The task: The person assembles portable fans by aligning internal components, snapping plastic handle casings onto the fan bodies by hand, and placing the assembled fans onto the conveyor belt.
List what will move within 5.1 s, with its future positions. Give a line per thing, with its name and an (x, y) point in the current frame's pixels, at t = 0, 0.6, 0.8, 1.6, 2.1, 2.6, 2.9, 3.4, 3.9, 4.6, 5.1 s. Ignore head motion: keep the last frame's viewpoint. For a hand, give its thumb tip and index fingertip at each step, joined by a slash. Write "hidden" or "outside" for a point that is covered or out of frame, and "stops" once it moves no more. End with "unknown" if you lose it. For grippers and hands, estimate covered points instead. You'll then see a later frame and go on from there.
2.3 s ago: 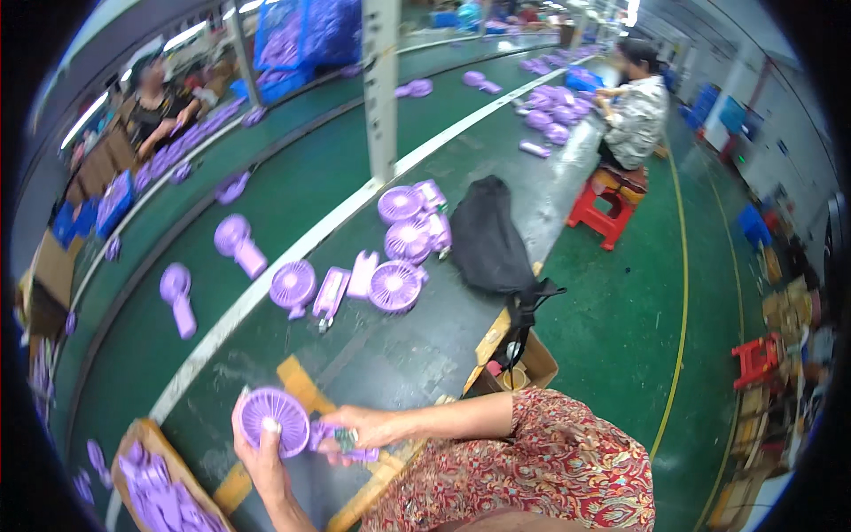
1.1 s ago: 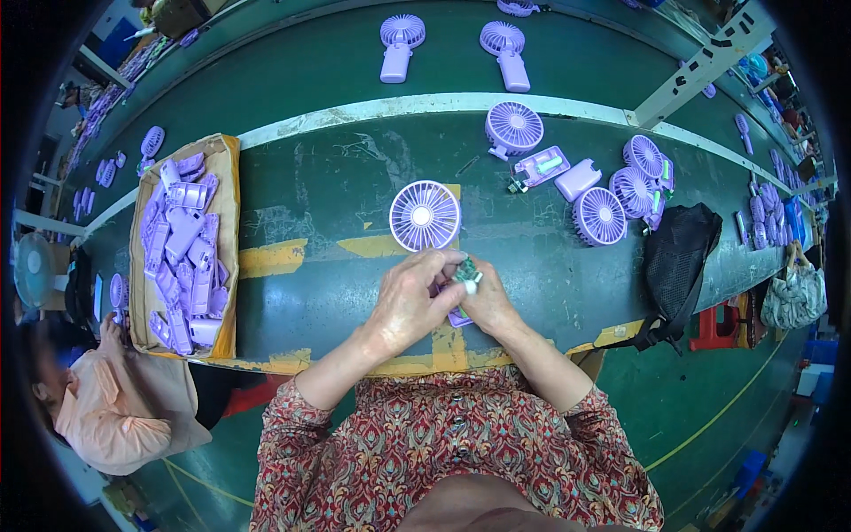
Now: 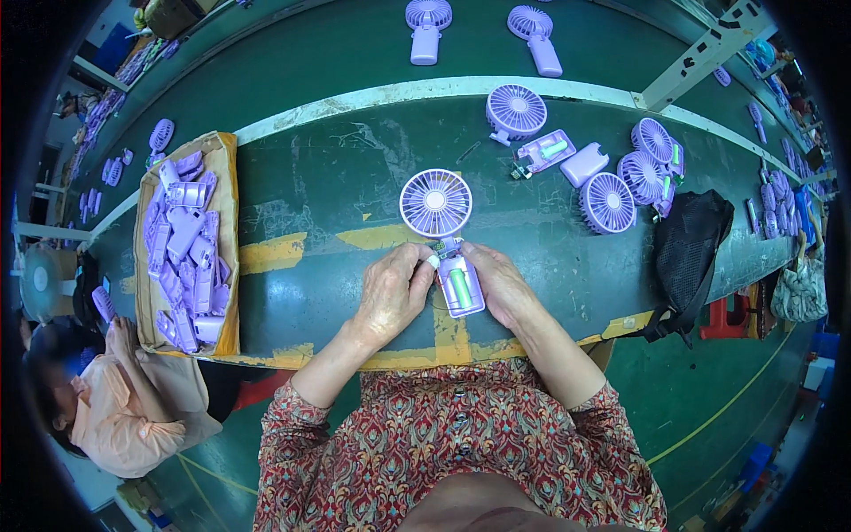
purple plastic handle cover: hidden hidden hidden hidden hidden hidden hidden hidden hidden (188, 190) (358, 243)
left hand: (429, 265)/(426, 259) (431, 268)/(428, 261) (429, 272)/(428, 263) (431, 288)/(444, 260) (430, 273)/(436, 248) (427, 292)/(433, 288) (438, 284)/(439, 272) (433, 280)/(428, 274) (231, 249)/(217, 241) (216, 193)/(213, 186) (348, 262)/(352, 220)
right hand: (467, 241)/(444, 250) (460, 249)/(441, 256) (460, 252)/(441, 258) (446, 279)/(437, 256) (455, 254)/(437, 254) (451, 251)/(433, 256) (451, 253)/(435, 256) (440, 267)/(428, 255) stops

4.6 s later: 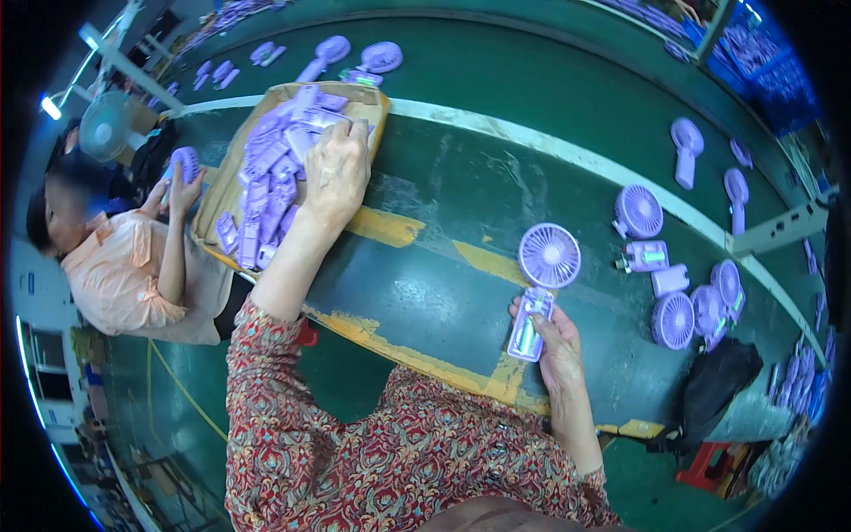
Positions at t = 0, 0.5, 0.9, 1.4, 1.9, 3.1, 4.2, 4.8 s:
purple handheld fan body: (541, 289) (549, 285) (549, 286) (549, 284) (552, 285) (563, 290) (563, 119) (594, 92)
purple plastic handle cover: (332, 124) (482, 256) (494, 286) (536, 312) (533, 314) (535, 319) (547, 134) (581, 103)
purple handheld fan body: (374, 64) (374, 64) (374, 64) (374, 64) (374, 64) (374, 64) (374, 64) (480, 81)
left hand: (359, 142)/(359, 134) (448, 268)/(471, 233) (469, 308)/(458, 274) (511, 334)/(500, 288) (506, 333)/(495, 288) (524, 339)/(509, 331) (541, 150)/(531, 128) (482, 101)/(449, 80)
right hand: (535, 315)/(529, 296) (531, 311)/(523, 295) (525, 311)/(517, 293) (525, 318)/(519, 292) (525, 322)/(515, 289) (545, 316)/(537, 290) (529, 274)/(524, 260) (527, 276)/(521, 266)

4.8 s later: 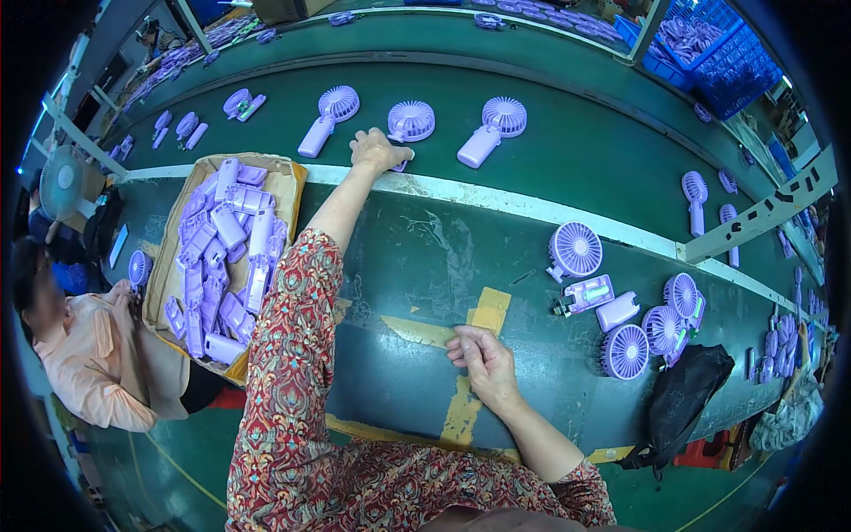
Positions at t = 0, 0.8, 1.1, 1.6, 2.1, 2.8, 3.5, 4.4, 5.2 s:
purple handheld fan body: (404, 134) (485, 356) (492, 384) (466, 416) (445, 420) (463, 404) (469, 381) stops
left hand: (408, 155)/(374, 136) (455, 355)/(454, 324) (501, 338)/(493, 270) (443, 326)/(460, 294) (407, 316)/(446, 303) (445, 352)/(453, 329) (447, 369)/(438, 332) (438, 384)/(440, 376) (445, 385)/(444, 378)
right hand: (464, 341)/(458, 331) (472, 367)/(488, 342) (460, 395)/(480, 362) (462, 402)/(460, 388) (485, 394)/(471, 391) (460, 394)/(453, 381) (465, 374)/(455, 374) (481, 362)/(457, 368) (476, 372)/(458, 371)

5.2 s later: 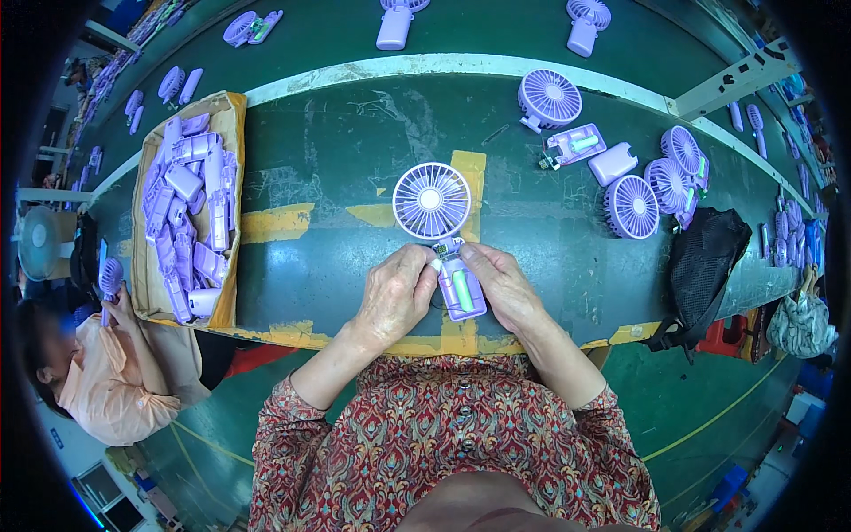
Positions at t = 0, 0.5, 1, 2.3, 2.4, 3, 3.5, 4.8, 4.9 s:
purple plastic handle cover: hidden hidden hidden hidden hidden (217, 213) (272, 215) (429, 277) (426, 279)
left hand: (433, 269)/(429, 261) (435, 280)/(450, 254) (433, 284)/(454, 259) (441, 277)/(429, 273) (441, 276)/(429, 274) (235, 216)/(219, 201) (272, 232)/(263, 207) (436, 307)/(401, 260) (438, 309)/(400, 262)
right hand: (465, 247)/(446, 253) (456, 266)/(439, 252) (454, 274)/(444, 249) (448, 258)/(434, 251) (444, 263)/(431, 253) (459, 263)/(444, 249) (448, 258)/(435, 244) (447, 279)/(428, 238) (446, 282)/(428, 237)

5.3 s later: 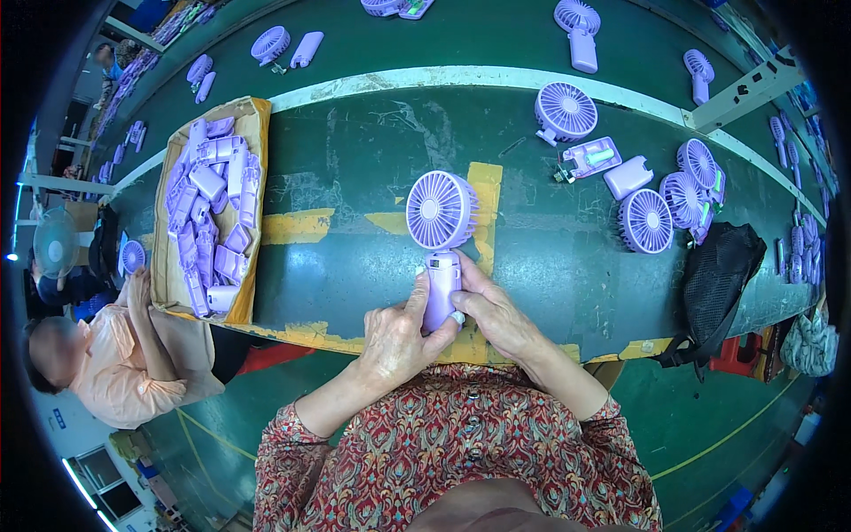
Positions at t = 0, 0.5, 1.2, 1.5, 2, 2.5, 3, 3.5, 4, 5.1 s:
purple handheld fan body: (443, 249) (443, 251) (471, 243) (487, 251) (481, 232) outside outside outside stops
purple plastic handle cover: (441, 290) (441, 289) (454, 284) (462, 291) (456, 272) (333, 9) outside (507, 11) stops
purple handheld fan body: (285, 48) (285, 48) (285, 48) (285, 48) (285, 48) (285, 48) (285, 48) outside (588, 270) (539, 373)
left hand: (452, 324)/(417, 274) (448, 326)/(423, 271) (462, 307)/(444, 288) (466, 317)/(455, 303) (462, 294)/(462, 289) (401, 74)/(393, 49) (401, 60)/(375, 23) (377, 59)/(368, 64) (408, 217)/(420, 203) (400, 225)/(384, 167)
right hand: (456, 295)/(450, 248) (451, 286)/(446, 251) (467, 269)/(456, 245) (468, 280)/(463, 246) (471, 251)/(462, 230) (456, 211)/(448, 203) (448, 218)/(442, 205) (450, 214)/(441, 203) (424, 234)/(424, 188) (478, 282)/(469, 283)

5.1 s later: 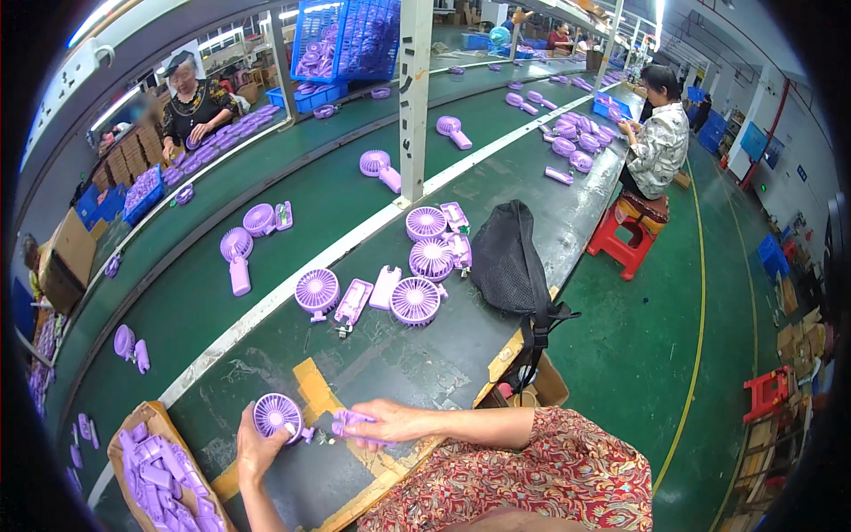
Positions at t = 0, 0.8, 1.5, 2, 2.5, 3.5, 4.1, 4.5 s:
purple handheld fan body: (308, 423) (316, 404) (325, 395) stops
left hand: (288, 431)/(254, 403) (310, 398)/(284, 371) (336, 411)/(305, 385) (344, 418)/(336, 403) (356, 410)/(345, 392) (335, 426)/(332, 423) (342, 421)/(338, 420) (343, 423)/(336, 419)
right hand: (345, 425)/(349, 432) (353, 412)/(351, 415) (343, 404)/(349, 411) (355, 405)/(353, 415) (360, 407)/(357, 408) (348, 387)/(346, 409) (353, 395)/(348, 408) (354, 397)/(348, 411)

